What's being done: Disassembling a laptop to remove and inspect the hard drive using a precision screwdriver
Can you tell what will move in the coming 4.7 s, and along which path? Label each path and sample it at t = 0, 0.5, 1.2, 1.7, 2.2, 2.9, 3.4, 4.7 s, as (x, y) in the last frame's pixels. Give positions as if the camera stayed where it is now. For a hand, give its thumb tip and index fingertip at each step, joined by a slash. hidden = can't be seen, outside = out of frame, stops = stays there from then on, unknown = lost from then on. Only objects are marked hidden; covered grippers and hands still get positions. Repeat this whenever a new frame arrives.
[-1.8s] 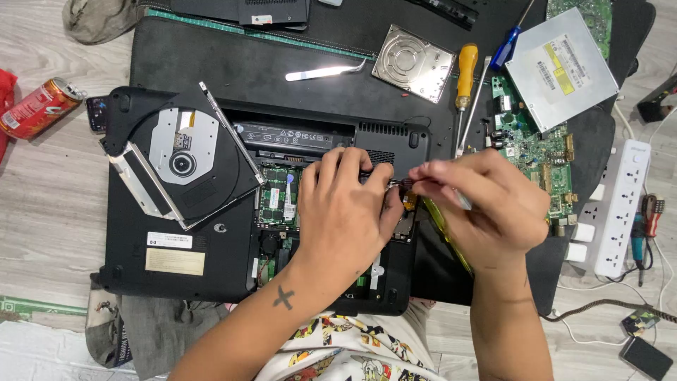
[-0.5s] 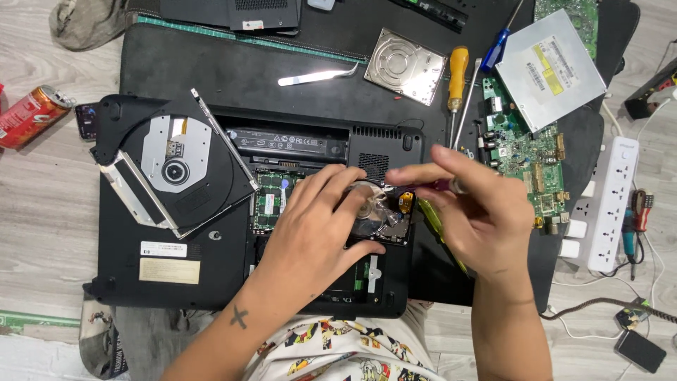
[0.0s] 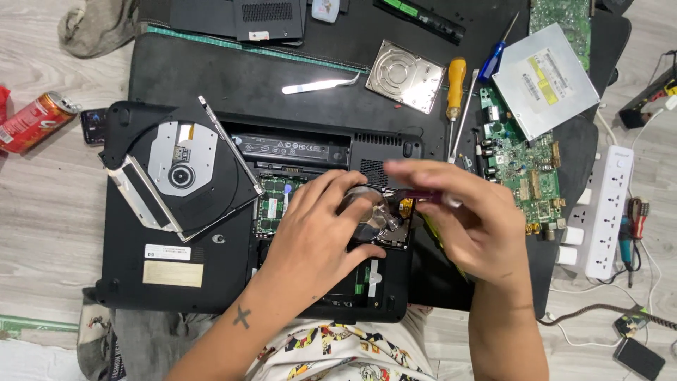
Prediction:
purple precision screwdriver: (425, 196) (420, 193) (437, 189) (438, 209) (412, 254) (394, 277) (437, 283) (409, 236)
left hand: (383, 254)/(371, 202) (384, 251)/(372, 198) (385, 254)/(346, 203) (380, 257)/(358, 203) (368, 247)/(358, 189) (369, 249)/(340, 210) (368, 247)/(355, 188) (367, 250)/(353, 199)
right hand: (418, 201)/(413, 180) (417, 190)/(415, 193) (439, 185)/(446, 168) (439, 221)/(435, 183) (388, 254)/(393, 206) (363, 283)/(394, 212) (403, 272)/(419, 221) (386, 222)/(396, 207)

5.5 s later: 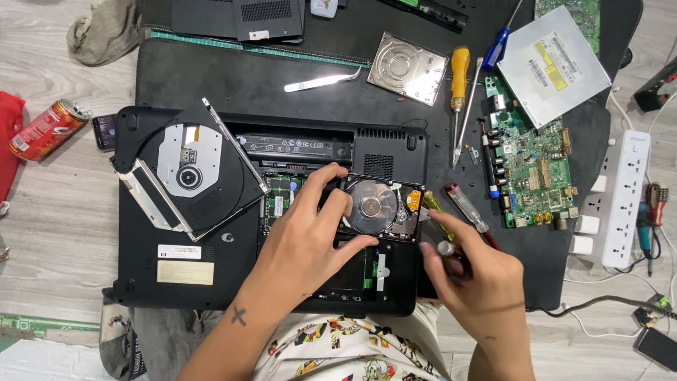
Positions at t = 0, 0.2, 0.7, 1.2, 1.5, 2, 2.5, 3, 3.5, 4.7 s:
purple precision screwdriver: (452, 259) (487, 249) (501, 228) (491, 234) (474, 228) (466, 220) (471, 222) (471, 219) (472, 219) (453, 211)
left hand: (373, 239)/(341, 217) (372, 240)/(362, 190) (379, 242)/(360, 203) (379, 239)/(365, 196) (382, 237)/(374, 190) (378, 237)/(372, 200) (378, 240)/(370, 198) (374, 230)/(378, 195) (375, 242)/(370, 202) (427, 83)/(425, 78)
right hand: (425, 245)/(432, 216) (475, 249)/(460, 222) (500, 226)/(500, 203) (474, 230)/(491, 221) (463, 219)/(469, 213) (419, 236)/(424, 214) (465, 221)/(469, 216) (463, 213)/(471, 213) (460, 216)/(468, 213) (454, 214)/(460, 208)

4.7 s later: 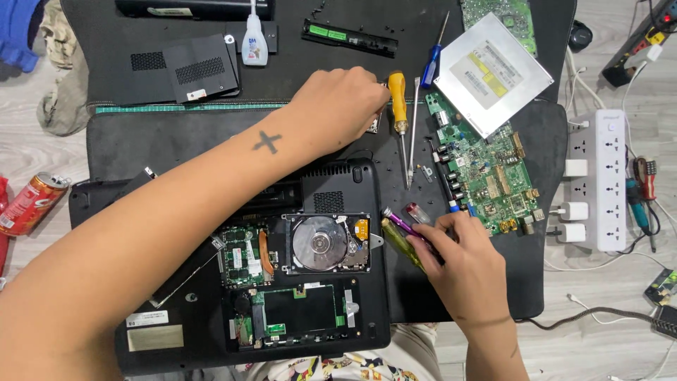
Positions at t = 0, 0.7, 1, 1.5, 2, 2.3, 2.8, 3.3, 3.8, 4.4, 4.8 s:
purple precision screwdriver: (413, 233) (472, 249) (484, 248) (453, 256) (453, 267) (444, 280) (459, 272) (506, 266) (410, 266) (438, 280) (434, 268)
left hand: (368, 110)/(364, 105) (351, 214)/(348, 219) (350, 240)/(350, 240) (351, 250)/(353, 259) (360, 253)/(358, 260) (359, 247)/(358, 256) (368, 254)/(370, 253) (335, 252)/(334, 256) (332, 280)/(337, 234) (323, 278)/(323, 221) (323, 276)/(325, 226)
right hand: (414, 236)/(418, 228) (467, 249)/(490, 226) (482, 250)/(510, 241) (459, 254)/(483, 251) (446, 270)/(483, 264) (422, 274)/(474, 283) (438, 268)/(473, 266) (497, 264)/(516, 254) (392, 257)/(390, 252) (408, 263)/(409, 268) (396, 254)/(398, 255)

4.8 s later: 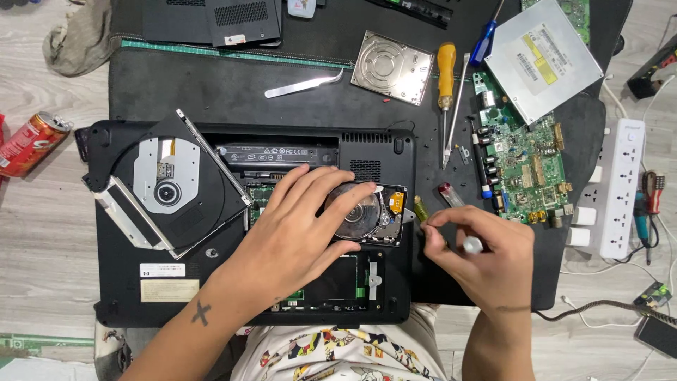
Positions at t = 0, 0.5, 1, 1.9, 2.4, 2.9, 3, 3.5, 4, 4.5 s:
purple precision screwdriver: (472, 246) (427, 205) (426, 204) (490, 217) (506, 212) (453, 224) (430, 217) (405, 193) (398, 187) (455, 233)
curved silver tweezers: (304, 86) (304, 86) (304, 86) (304, 86) (320, 85) (324, 129) (325, 140) (333, 220) (337, 238) (339, 230)
left hand: (354, 242)/(369, 189) (356, 242)/(369, 191) (355, 242)/(366, 192) (134, 140)/(153, 119) (307, 105)/(302, 79) (299, 78)/(313, 75) (312, 115)/(322, 104) (300, 221)/(316, 210) (327, 254)/(338, 234) (325, 237)/(336, 221)
right hand: (432, 228)/(435, 230) (406, 194)/(413, 196) (412, 197)/(411, 197) (471, 205)/(463, 198) (475, 191)/(470, 189) (419, 211)/(420, 198) (407, 206)/(405, 197) (402, 200)/(409, 193) (398, 201)/(412, 202) (425, 239)/(425, 248)

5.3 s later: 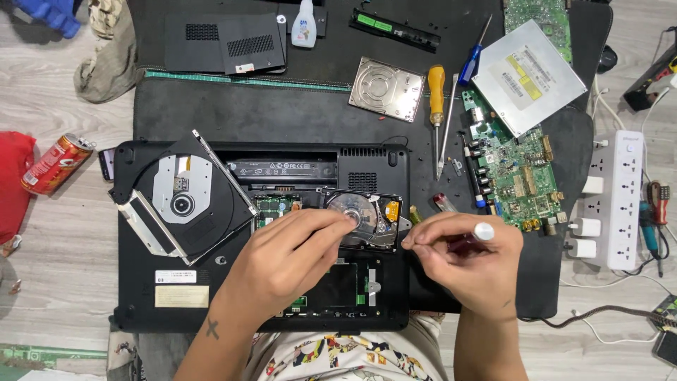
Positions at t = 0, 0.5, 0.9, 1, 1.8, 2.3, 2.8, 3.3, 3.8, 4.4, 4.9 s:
purple precision screwdriver: (472, 239) (458, 249) (459, 256) (465, 261) (466, 254) (465, 239) (453, 233) (449, 233) (447, 233) stops
curved silver tweezers: (354, 234) (371, 251) stops
left hand: (334, 229)/(346, 224) (352, 257)/(361, 245) (351, 257)/(360, 245) (350, 257)/(359, 245) (343, 251)/(356, 240) (345, 253)/(358, 242) stops
right hand: (413, 242)/(424, 246) (405, 247)/(412, 247) (407, 252)/(411, 254) (415, 248)/(415, 251) (406, 247)/(420, 253) (411, 254)/(421, 250) (407, 251)/(413, 249) stops

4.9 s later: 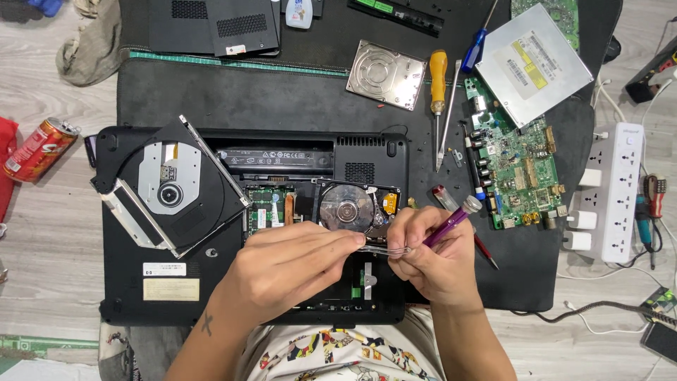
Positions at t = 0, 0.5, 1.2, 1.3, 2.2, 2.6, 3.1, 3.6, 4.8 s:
purple precision screwdriver: (447, 224) (470, 211) (526, 229) (548, 231) (457, 246) (494, 241) (484, 190) (463, 168) (474, 223)
curved silver tweezers: (370, 249) (366, 240) (364, 211) (365, 211) (391, 213) (396, 206) (372, 204) (346, 216) (330, 226)
left hand: (346, 251)/(356, 239) (343, 244)/(351, 235) (344, 217)/(357, 207) (347, 219)/(357, 208) (369, 220)/(382, 207) (373, 212)/(387, 205) (363, 210)/(366, 201) (340, 227)/(346, 214) (325, 233)/(336, 225)
right hand: (407, 249)/(411, 244) (436, 229)/(433, 218) (494, 234)/(495, 222) (513, 235)/(513, 217) (450, 252)/(453, 229) (491, 245)/(492, 232) (477, 186)/(468, 173) (471, 177)/(456, 152) (443, 223)/(439, 221)

